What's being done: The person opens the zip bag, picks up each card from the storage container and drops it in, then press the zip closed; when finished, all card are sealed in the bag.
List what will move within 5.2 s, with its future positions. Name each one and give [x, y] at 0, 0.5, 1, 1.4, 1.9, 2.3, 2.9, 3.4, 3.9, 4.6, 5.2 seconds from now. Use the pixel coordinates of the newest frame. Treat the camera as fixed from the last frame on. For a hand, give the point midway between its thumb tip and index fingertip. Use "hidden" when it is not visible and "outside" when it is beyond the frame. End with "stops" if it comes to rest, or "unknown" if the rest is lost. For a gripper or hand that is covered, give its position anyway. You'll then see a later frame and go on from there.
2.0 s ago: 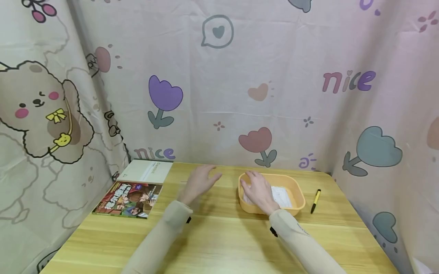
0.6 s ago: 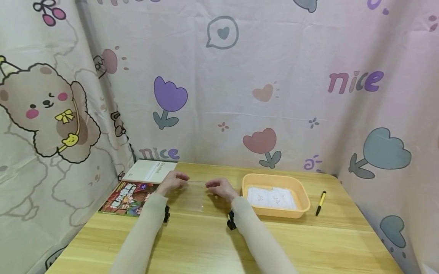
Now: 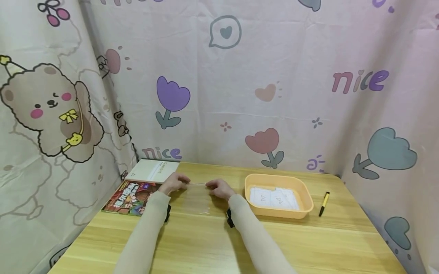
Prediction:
clear zip bag: [195, 199] [197, 203] [200, 207] [204, 206] [208, 205] [215, 203] [220, 201] [220, 203] [222, 200] [228, 197] [232, 192]
left hand: [182, 186] [185, 192] [187, 192] [190, 189] [197, 186] [203, 182] [212, 181] [218, 179] [220, 177] [225, 178] [229, 182]
right hand: [202, 191] [202, 192] [204, 192] [207, 188] [212, 188] [219, 186] [223, 185] [226, 189] stops

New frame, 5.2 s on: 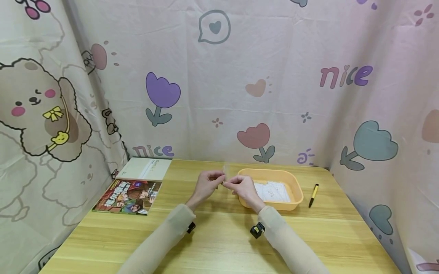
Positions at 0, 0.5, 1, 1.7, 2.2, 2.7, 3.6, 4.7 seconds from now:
right hand: [221, 185] [221, 184] [221, 182] [228, 181] [225, 181] [233, 177] [228, 180] [229, 176]

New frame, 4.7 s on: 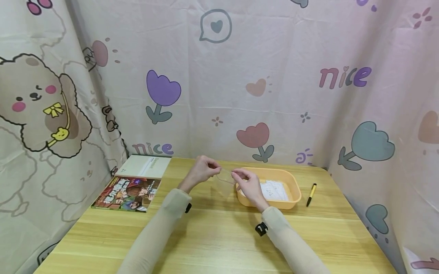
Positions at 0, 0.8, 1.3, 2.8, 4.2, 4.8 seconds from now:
right hand: [228, 174] [232, 181] [233, 178] [237, 174] [253, 188] [254, 192]

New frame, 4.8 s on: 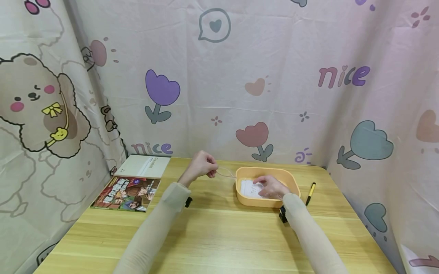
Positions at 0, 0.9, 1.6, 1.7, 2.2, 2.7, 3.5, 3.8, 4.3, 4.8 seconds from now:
white card with a drawing: [251, 188] [254, 185] [254, 177] [254, 176] [250, 171] [248, 165] [239, 161] [237, 164] [235, 167] [230, 173]
right hand: [253, 192] [254, 181] [259, 169] [258, 169] [256, 165] [257, 160] [248, 161] [246, 162] [241, 163] [234, 168]

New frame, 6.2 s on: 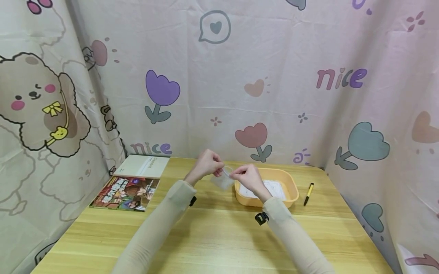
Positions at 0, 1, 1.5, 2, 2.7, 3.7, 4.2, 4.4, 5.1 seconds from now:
white card with a drawing: [268, 190] [268, 190] [268, 190] [268, 190] [268, 190] [268, 190] [264, 187] [266, 187] [265, 182]
right hand: [227, 176] [230, 174] [240, 173] [254, 178] [259, 191] [258, 193] [259, 191] [259, 186] [262, 176]

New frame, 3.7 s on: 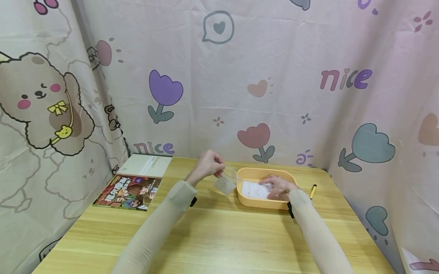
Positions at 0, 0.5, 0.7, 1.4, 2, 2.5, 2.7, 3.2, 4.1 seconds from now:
white card with a drawing: [268, 190] [266, 188] [268, 188] [267, 183] [254, 169] [250, 161] [248, 160] [241, 161] [235, 168]
right hand: [260, 194] [262, 191] [261, 187] [264, 176] [258, 166] [256, 159] [255, 160] [247, 163] [239, 167]

